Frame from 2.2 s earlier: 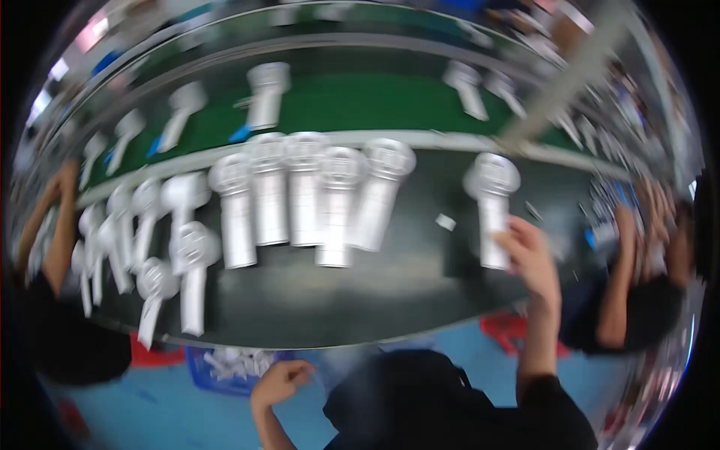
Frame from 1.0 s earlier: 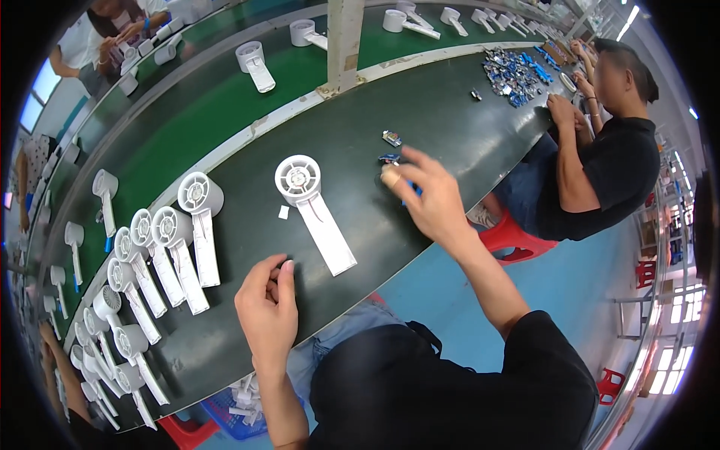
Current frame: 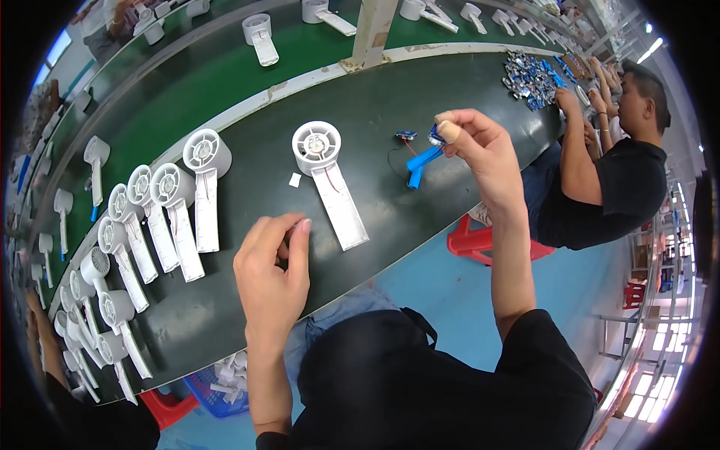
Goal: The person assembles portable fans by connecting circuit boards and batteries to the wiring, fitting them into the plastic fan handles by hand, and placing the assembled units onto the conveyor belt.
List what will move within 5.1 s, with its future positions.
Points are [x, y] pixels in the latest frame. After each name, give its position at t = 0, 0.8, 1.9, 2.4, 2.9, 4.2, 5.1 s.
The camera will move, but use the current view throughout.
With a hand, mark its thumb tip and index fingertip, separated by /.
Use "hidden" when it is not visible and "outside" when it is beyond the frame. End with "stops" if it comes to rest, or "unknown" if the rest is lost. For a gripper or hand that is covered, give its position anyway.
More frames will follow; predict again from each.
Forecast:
white fan housing: [327, 180] [327, 180] [331, 185] [329, 187] [328, 188] [99, 147] [92, 173]
white fan housing: [261, 38] [261, 38] [261, 38] [261, 38] [261, 38] [187, 81] [297, 205]
circuit board with blue battery: [431, 150] [275, 234] [295, 210] [306, 209] [306, 211] [104, 175] [87, 181]
left hand: [305, 230]/[300, 221] [273, 226]/[269, 202] [297, 195]/[298, 169] [306, 206]/[304, 176] [308, 206]/[308, 176] [98, 145]/[90, 134] [288, 205]/[284, 176]
right hand: [441, 126]/[435, 117] [366, 168]/[350, 164] [327, 183]/[329, 174] [322, 188]/[323, 180] [327, 190]/[328, 181] [189, 91]/[212, 95] [392, 158]/[403, 139]

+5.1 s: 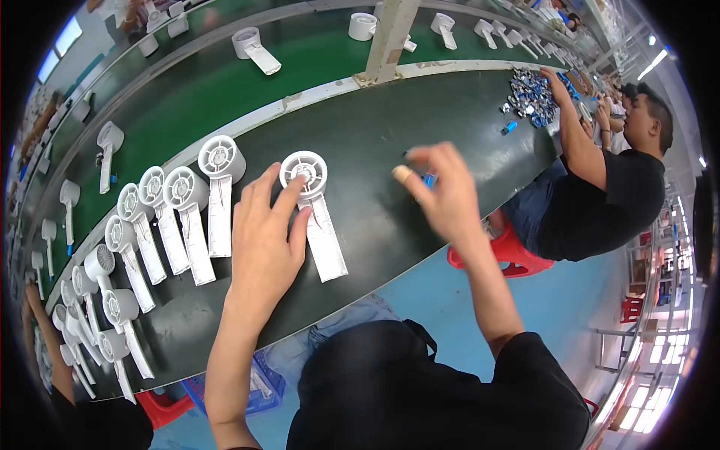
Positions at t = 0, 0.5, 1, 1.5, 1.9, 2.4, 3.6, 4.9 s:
white fan housing: [314, 211] [317, 210] [317, 210] [318, 207] [316, 208] [324, 205] [318, 208] [213, 184]
circuit board with blue battery: [424, 174] [370, 188] [319, 214] [274, 238] [270, 243] [293, 225] [302, 238] [189, 196]
left hand: [305, 211]/[302, 183] [354, 211]/[350, 164] [315, 238]/[317, 221] [294, 212]/[299, 209] [289, 222]/[293, 214] [298, 232]/[292, 207] [303, 237]/[302, 213] [232, 203]/[217, 173]
right hand: [405, 171]/[416, 153] [379, 190]/[375, 174] [353, 202]/[342, 195] [314, 219]/[312, 205] [306, 219]/[302, 205] [312, 218]/[311, 207] [324, 223]/[321, 210] [271, 176]/[271, 156]

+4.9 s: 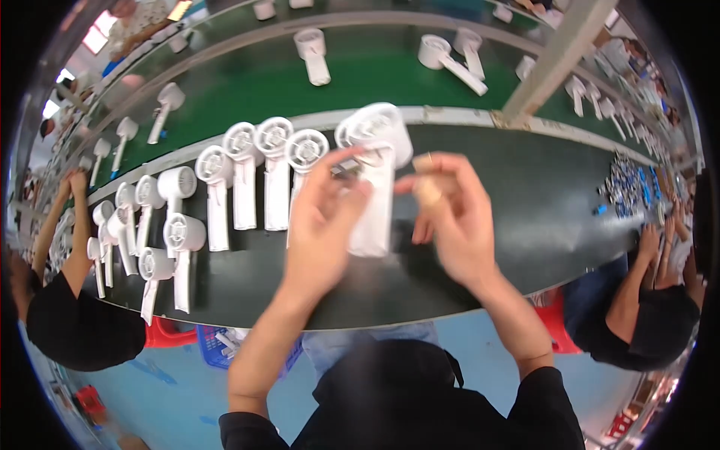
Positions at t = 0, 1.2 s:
white fan housing: [375, 174] [251, 67]
white fan housing: [313, 55] [431, 201]
circuit board with blue battery: [344, 174] [231, 83]
left hand: [366, 190]/[358, 153] [451, 193]/[449, 134]
right hand: [418, 184]/[419, 163] [459, 249]/[452, 257]

